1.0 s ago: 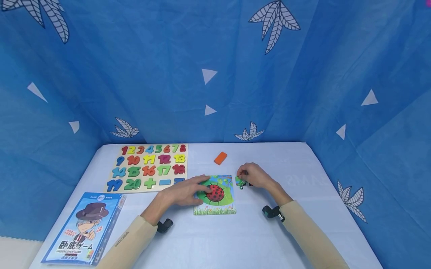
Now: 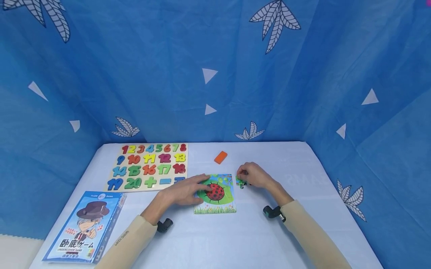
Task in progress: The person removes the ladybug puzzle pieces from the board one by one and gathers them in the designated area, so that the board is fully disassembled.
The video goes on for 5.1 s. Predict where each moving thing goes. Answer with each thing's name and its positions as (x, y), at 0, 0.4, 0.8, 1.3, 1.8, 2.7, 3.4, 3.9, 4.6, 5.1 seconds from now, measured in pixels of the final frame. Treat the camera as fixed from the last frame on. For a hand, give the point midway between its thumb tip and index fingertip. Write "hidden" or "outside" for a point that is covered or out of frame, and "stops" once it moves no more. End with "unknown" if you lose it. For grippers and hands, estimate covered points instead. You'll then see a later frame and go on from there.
red and light green edge puzzle piece: (228, 193) (228, 193) (228, 193) (228, 193) (228, 193) (228, 193) (227, 192) (226, 191) (231, 189) (256, 190)
left hand: (207, 198) (211, 199) (216, 207) (217, 208) unknown
right hand: (238, 178) (231, 186) (229, 194) (229, 194) (229, 195) (229, 193) (230, 191) (229, 191) (236, 187) (259, 187)

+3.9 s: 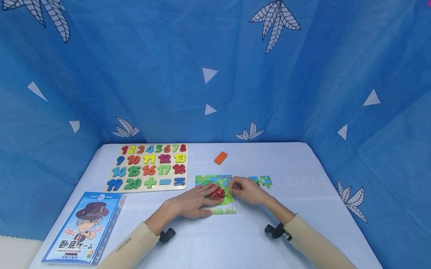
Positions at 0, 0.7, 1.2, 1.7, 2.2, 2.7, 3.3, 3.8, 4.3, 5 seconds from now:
red and light green edge puzzle piece: (226, 192) (231, 190) (256, 191) (269, 195) stops
right hand: (230, 192) (237, 188) (260, 188) (273, 191) stops

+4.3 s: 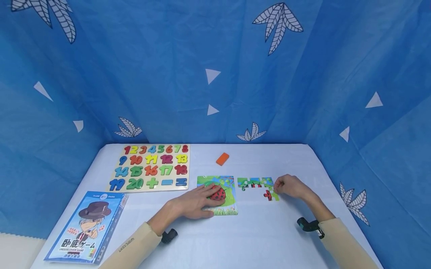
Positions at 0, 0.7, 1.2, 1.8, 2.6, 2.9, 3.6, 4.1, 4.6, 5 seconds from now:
right hand: (277, 193) (277, 193) (274, 187) (236, 192) (217, 193) (217, 193) (216, 194) (216, 194) (216, 194) (217, 190)

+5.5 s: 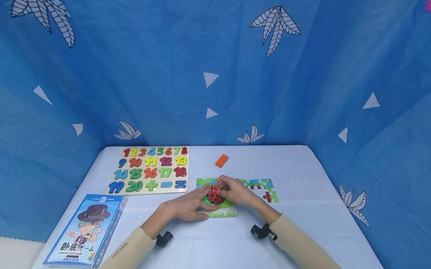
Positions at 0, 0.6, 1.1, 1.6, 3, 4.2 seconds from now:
red black-spotted puzzle piece: (215, 192) (215, 193) (227, 190) (248, 193) (259, 197) (258, 196)
right hand: (215, 191) (217, 190) (228, 186) (248, 186) (259, 192) (257, 192)

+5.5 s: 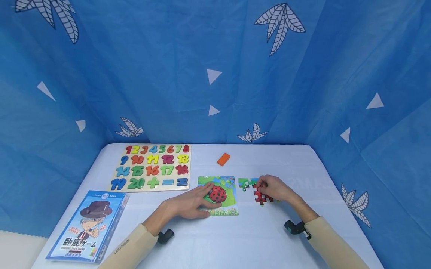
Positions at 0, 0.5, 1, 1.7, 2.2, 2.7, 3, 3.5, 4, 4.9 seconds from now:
green ladybug-face puzzle piece: hidden hidden (205, 195) (205, 195) (205, 195) (205, 194) (206, 193) (207, 192) (210, 192) (233, 188)
right hand: (259, 191) (250, 187) (225, 195) (210, 200) (209, 200) (209, 200) (209, 198) (210, 194) (213, 193) (238, 185)

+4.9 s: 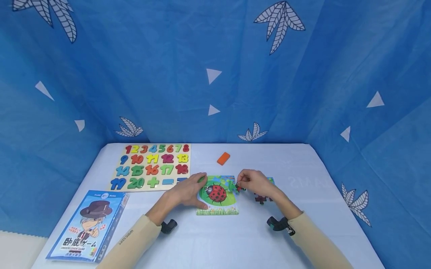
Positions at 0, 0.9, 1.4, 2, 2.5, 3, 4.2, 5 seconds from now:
green ladybug-face puzzle piece: (233, 188) (245, 193) (245, 194) (245, 195) (245, 195) (245, 195) hidden hidden
right hand: (238, 185) (248, 192) (248, 193) (248, 193) (248, 193) (248, 193) (231, 207) (230, 206)

